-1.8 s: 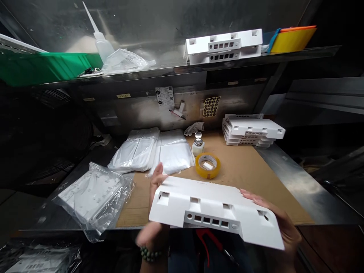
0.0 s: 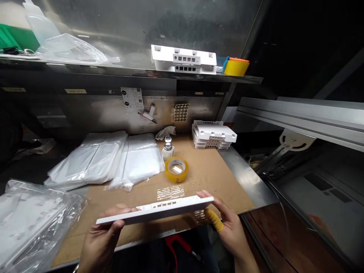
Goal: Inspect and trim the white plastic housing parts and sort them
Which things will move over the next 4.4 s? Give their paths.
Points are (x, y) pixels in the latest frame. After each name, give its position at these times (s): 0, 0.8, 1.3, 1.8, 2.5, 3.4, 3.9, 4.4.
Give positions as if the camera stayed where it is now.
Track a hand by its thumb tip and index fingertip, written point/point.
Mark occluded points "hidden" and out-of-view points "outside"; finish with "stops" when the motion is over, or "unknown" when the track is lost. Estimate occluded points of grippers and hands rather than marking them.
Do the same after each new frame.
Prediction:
white plastic router housing: (156, 210) (166, 208) (134, 206) (101, 212) (112, 199) (110, 204) (117, 211) (129, 214)
small white cleaning wipe: (177, 169) (177, 169) (175, 159) (173, 150) (141, 168) (172, 182) (174, 190) (161, 160)
left hand: (124, 217)/(125, 210) (132, 221)/(135, 217) (101, 211)/(115, 193) (69, 226)/(88, 194) (84, 210)/(105, 187) (62, 236)/(82, 187) (73, 239)/(89, 191) (90, 250)/(105, 204)
right hand: (206, 212)/(203, 195) (205, 209)/(203, 199) (185, 195)/(174, 191) (176, 153)/(173, 151) (142, 168)/(138, 166) (175, 188)/(169, 185) (180, 192)/(172, 190) (167, 161)/(161, 160)

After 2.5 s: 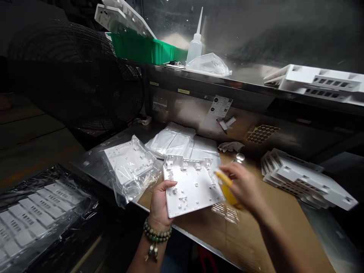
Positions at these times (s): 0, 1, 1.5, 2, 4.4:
white plastic router housing: (192, 186) (191, 189) (193, 197) (197, 206) (285, 248)
small white cleaning wipe: (216, 172) (253, 207) (252, 216) (255, 179) hidden
left hand: (178, 182)/(185, 171) (166, 192)/(177, 163) (169, 198)/(178, 168) (172, 214)/(182, 185) (202, 175)/(206, 173)
right hand: (221, 173)/(217, 170) (257, 217)/(253, 210) (261, 226)/(252, 217) (263, 185)/(256, 180) outside/(302, 258)

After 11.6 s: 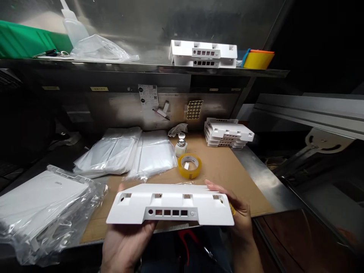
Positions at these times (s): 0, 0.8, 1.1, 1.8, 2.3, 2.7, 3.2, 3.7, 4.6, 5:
white plastic router housing: (171, 205) (182, 194) (174, 194) (169, 199) (169, 199) (178, 199) (152, 198) (146, 184) stops
small white cleaning wipe: (188, 165) (188, 165) (188, 165) (188, 165) (188, 165) (188, 165) (188, 165) (184, 156) (178, 138) (147, 187)
left hand: (120, 190)/(141, 181) (131, 197)/(149, 184) (119, 227)/(140, 191) (128, 202)/(133, 201) (141, 206)/(141, 208) (139, 211)/(143, 212) (136, 212)/(136, 203) (146, 199)/(147, 188) (146, 196)/(147, 187) (147, 197)/(150, 187)
right hand: (220, 201)/(216, 189) (222, 192)/(218, 181) (221, 203)/(215, 190) (218, 208)/(210, 191) (215, 201)/(214, 189) (216, 203)/(213, 194) (196, 171)/(191, 171) (189, 158)/(184, 156) (182, 141)/(179, 140) (153, 184)/(150, 185)

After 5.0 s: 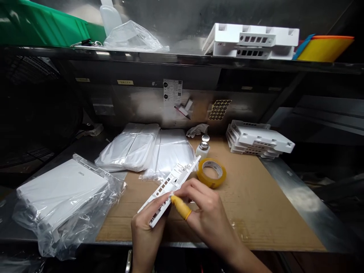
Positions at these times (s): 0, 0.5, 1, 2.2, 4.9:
white plastic router housing: (169, 190) (174, 190) (174, 191) (172, 200) hidden
small white cleaning wipe: (172, 196) (190, 178) (184, 187) (201, 184) (228, 166)
left hand: (169, 206)/(172, 194) (173, 206)/(176, 195) (173, 208)/(177, 196) (173, 210)/(177, 202) unknown
right hand: (180, 194)/(176, 195) (192, 184)/(188, 187) (190, 191)/(185, 194) (210, 185)/(205, 188) (238, 171)/(231, 166)

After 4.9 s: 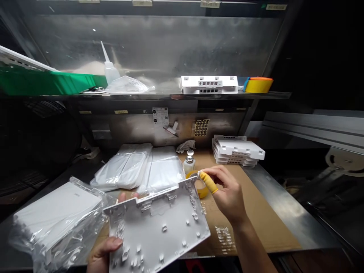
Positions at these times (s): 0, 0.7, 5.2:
white plastic router housing: hidden (159, 220) (235, 216)
small white cleaning wipe: (200, 174) (154, 184) hidden
right hand: (206, 177)/(200, 174) (158, 192)/(153, 191) (264, 238)/(255, 228)

